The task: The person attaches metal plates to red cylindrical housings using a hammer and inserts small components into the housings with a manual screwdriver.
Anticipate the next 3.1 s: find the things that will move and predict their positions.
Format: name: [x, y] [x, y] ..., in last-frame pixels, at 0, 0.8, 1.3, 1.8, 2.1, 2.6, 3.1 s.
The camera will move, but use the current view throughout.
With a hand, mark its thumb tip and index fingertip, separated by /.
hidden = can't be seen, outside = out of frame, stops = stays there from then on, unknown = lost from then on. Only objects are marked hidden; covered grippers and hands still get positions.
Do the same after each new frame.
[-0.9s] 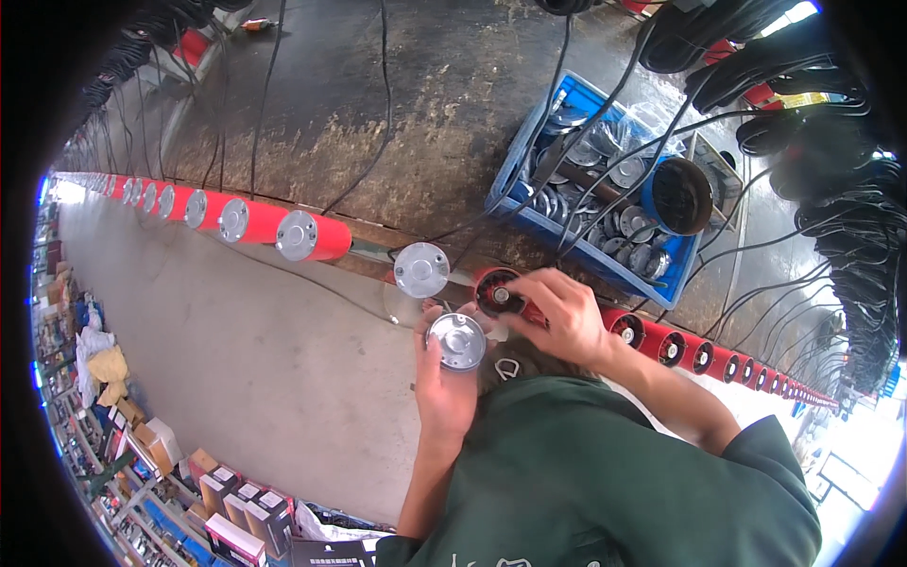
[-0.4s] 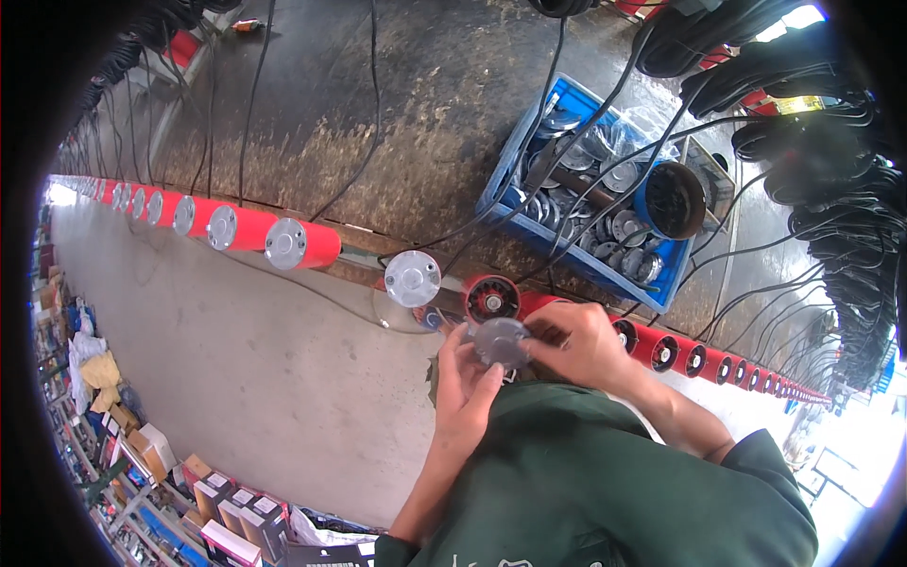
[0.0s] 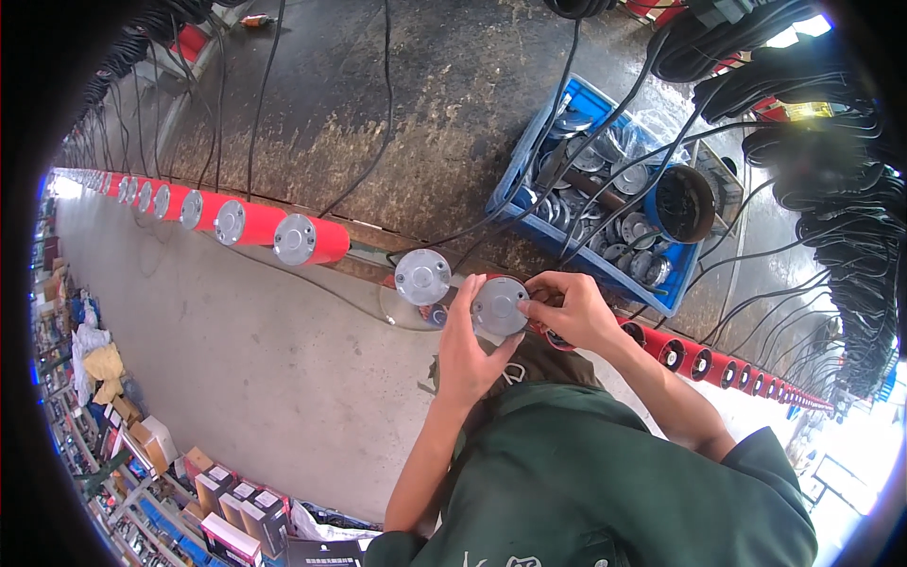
round silver metal plate: [500, 306] [503, 305] [504, 304] [504, 303] [505, 302] [523, 307] [534, 309]
left hand: [518, 335]/[471, 274] [517, 332]/[483, 279] [517, 330]/[486, 279] [512, 329]/[491, 283] [520, 328]/[487, 281] [530, 314]/[488, 285] [547, 319]/[490, 270]
right hand: [522, 305]/[526, 294] [531, 315]/[525, 289] [534, 312]/[525, 288] [530, 306]/[525, 286] [527, 305]/[527, 279] [491, 263]/[494, 260] [505, 269]/[498, 268]

